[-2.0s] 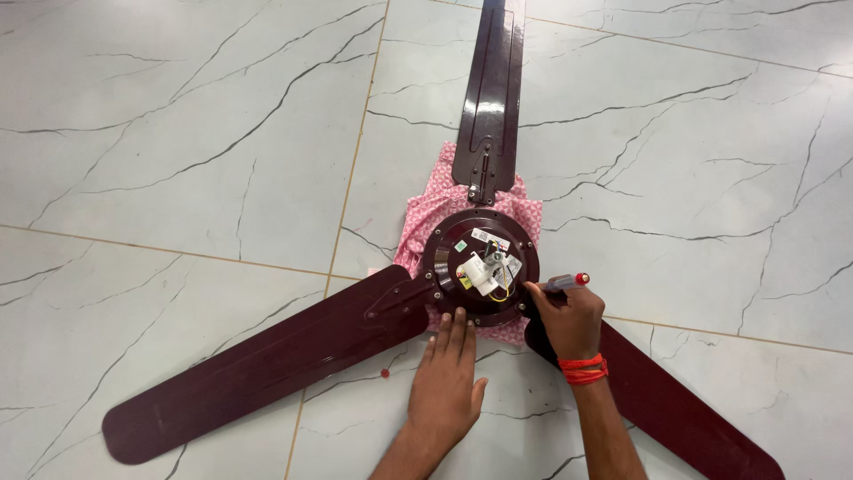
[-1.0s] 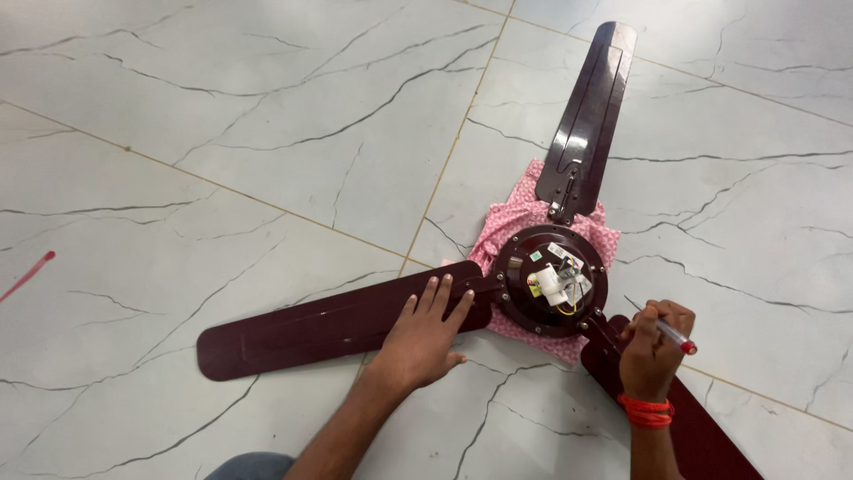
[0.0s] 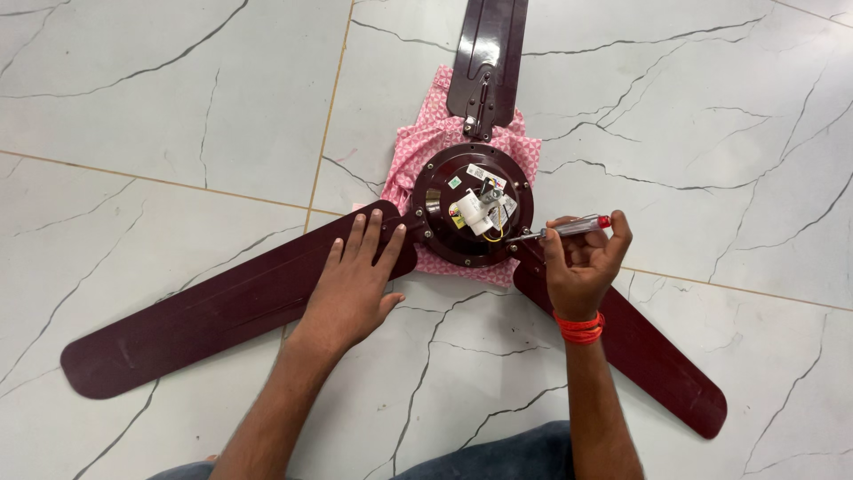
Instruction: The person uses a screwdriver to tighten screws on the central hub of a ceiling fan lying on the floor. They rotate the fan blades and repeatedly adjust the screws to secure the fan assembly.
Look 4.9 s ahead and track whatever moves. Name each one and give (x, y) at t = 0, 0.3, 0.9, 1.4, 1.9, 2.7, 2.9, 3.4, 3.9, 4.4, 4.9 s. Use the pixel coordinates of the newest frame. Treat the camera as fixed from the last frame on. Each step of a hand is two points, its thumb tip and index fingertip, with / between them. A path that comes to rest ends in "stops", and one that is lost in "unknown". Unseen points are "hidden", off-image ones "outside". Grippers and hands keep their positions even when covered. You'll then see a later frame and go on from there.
clear screwdriver with red cap: (566, 228) (561, 235) (569, 244) (523, 258) (563, 229) (551, 236) (554, 237) (562, 238) (562, 237) (577, 217) (585, 217)
maroon fan blade: (490, 47) (490, 47) (490, 47) (490, 47) (490, 47) (490, 47) (490, 47) (490, 47) (490, 47) (490, 47) outside
left hand: (404, 298)/(399, 228) (399, 298)/(393, 227) (391, 305)/(396, 228) (395, 305)/(395, 230) (400, 304)/(405, 227) (433, 296)/(440, 221) (431, 294)/(438, 220) (429, 296)/(435, 223) (427, 295)/(432, 222) (437, 147)/(433, 121) (469, 130)/(473, 131)
right hand: (552, 231)/(606, 207) (545, 238)/(606, 213) (556, 243)/(628, 231) (515, 260)/(566, 248) (559, 232)/(604, 221) (542, 233)/(572, 231) (546, 233)/(576, 233) (552, 235)/(583, 232) (555, 231)/(583, 234) (585, 216)/(601, 214) (594, 216)/(610, 214)

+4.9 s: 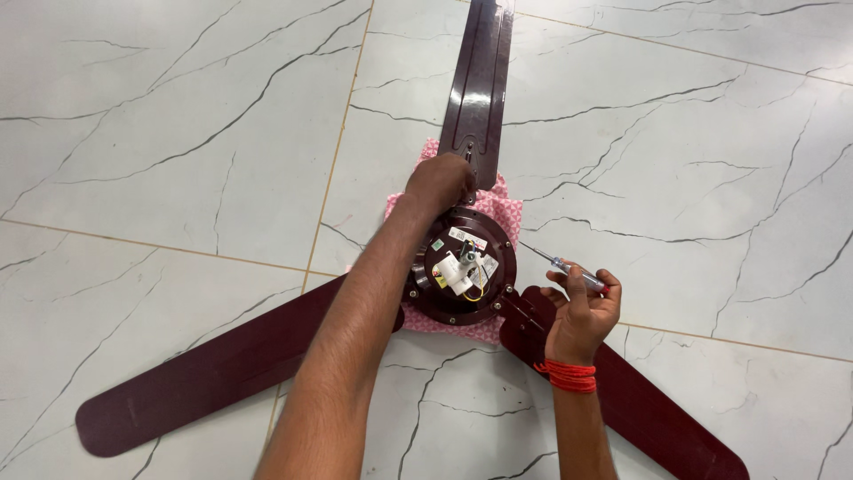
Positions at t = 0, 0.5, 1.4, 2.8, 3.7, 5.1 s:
maroon fan blade: (478, 91) (475, 86) (477, 77) (476, 60) (461, 58) (474, 59)
left hand: (460, 192)/(464, 193) (455, 177)/(433, 178) (460, 177)/(451, 184) (446, 162)/(446, 160) (429, 153)/(432, 152) (448, 162)/(450, 160)
right hand: (577, 270)/(596, 266) (579, 270)/(598, 266) (575, 271)/(595, 265) (464, 199)/(481, 189) (483, 153)/(490, 177) (511, 207)/(506, 201)

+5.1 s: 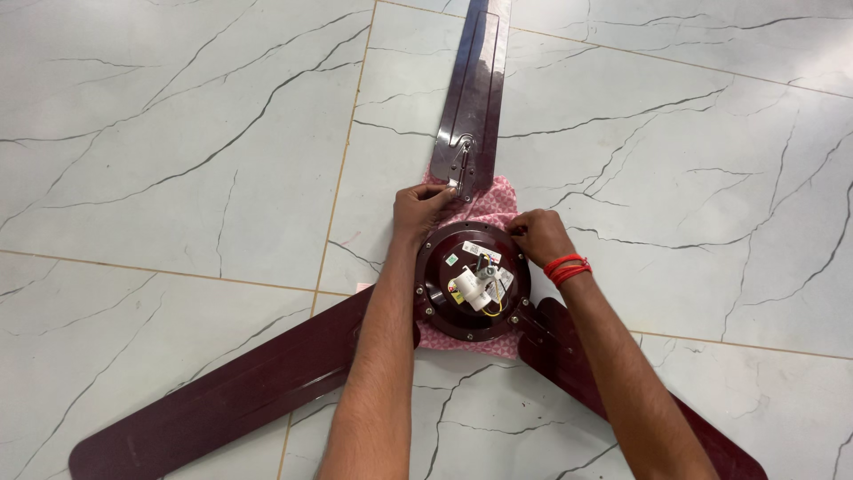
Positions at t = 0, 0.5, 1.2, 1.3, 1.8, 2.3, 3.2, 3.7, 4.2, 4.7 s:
maroon fan blade: (475, 96) (488, 111) (495, 109) (496, 108) (496, 110) (495, 108) (493, 110) stops
left hand: (452, 192)/(453, 190) (476, 204)/(473, 206) (485, 216)/(477, 215) (486, 218)/(475, 216) (486, 219)/(477, 211) (484, 210)/(471, 199) (487, 218)/(473, 206) (486, 218)/(483, 210) (485, 217)/(484, 204) (411, 238)/(376, 203)
right hand: (512, 234)/(508, 228) (517, 235)/(516, 232) (524, 227)/(524, 223) (523, 228)/(524, 223) (522, 226)/(523, 222) (522, 227)/(523, 224) (523, 227)/(525, 225) stops

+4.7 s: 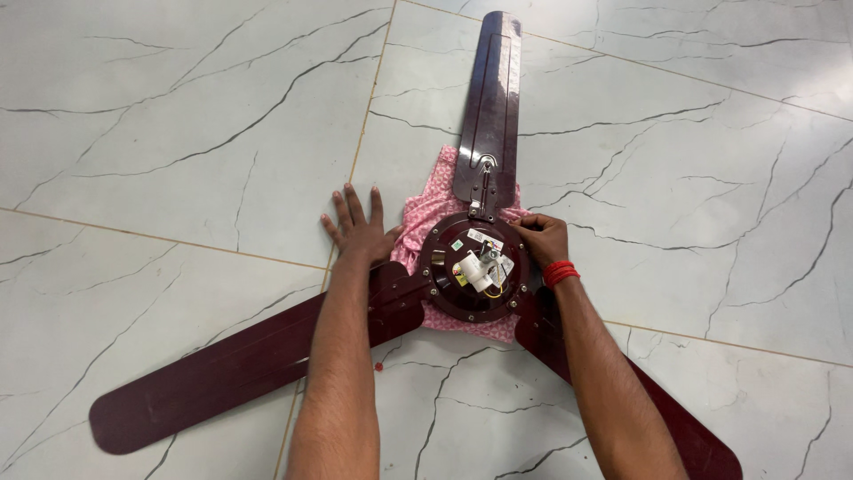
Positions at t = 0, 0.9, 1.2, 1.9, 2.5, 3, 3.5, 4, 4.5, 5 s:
right hand: (515, 228)/(517, 228) (505, 218)/(508, 217) (498, 220)/(495, 219) (492, 221)/(492, 216) (500, 216)/(508, 218) (486, 201)/(493, 194) (503, 210)/(510, 210) (513, 206)/(523, 204) stops

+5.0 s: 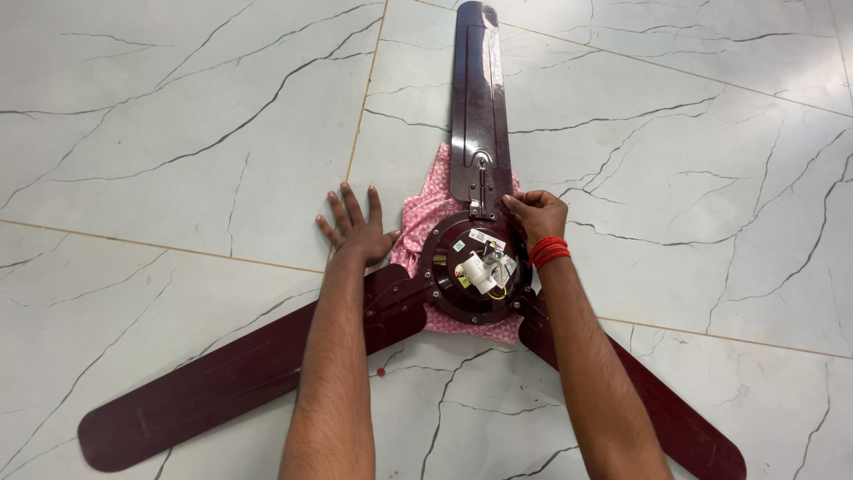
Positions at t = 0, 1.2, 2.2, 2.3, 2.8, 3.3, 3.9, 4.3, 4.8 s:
right hand: (507, 199)/(518, 199) (492, 218)/(489, 214) (501, 227)/(497, 217) (501, 223)/(497, 216) (495, 216)/(494, 212) (492, 215)/(488, 215) (488, 217)/(491, 214) (484, 218)/(495, 223) (484, 215)/(505, 234)

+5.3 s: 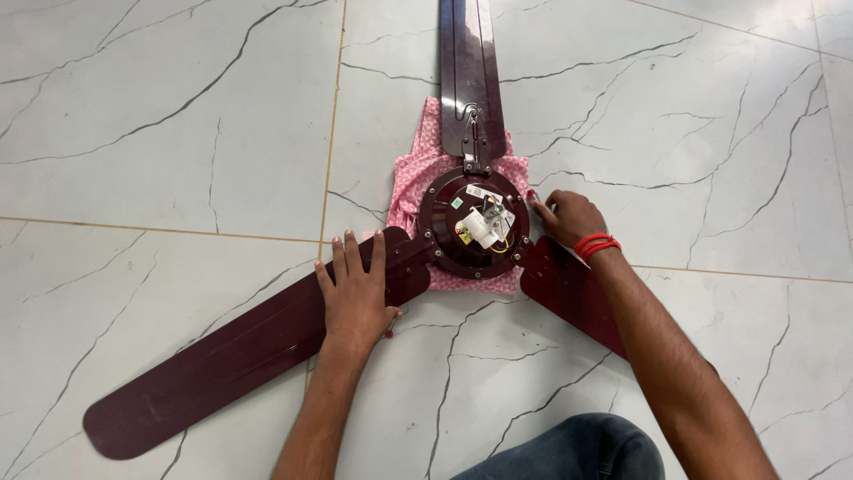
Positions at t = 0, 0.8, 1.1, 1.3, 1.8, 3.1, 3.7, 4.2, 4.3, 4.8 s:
clear screwdriver with red cap: (536, 203) (560, 230) (550, 234) (550, 234) (550, 235) (544, 235) (542, 251) (549, 251) (551, 252) (545, 245)
right hand: (536, 202)/(552, 209) (562, 223)/(562, 230) (546, 227)/(551, 235) (545, 230)/(553, 240) (540, 235)/(547, 238) (529, 251)/(527, 243) (516, 252)/(542, 266) (523, 258)/(530, 254) (520, 257)/(541, 259) (516, 253)/(530, 255)

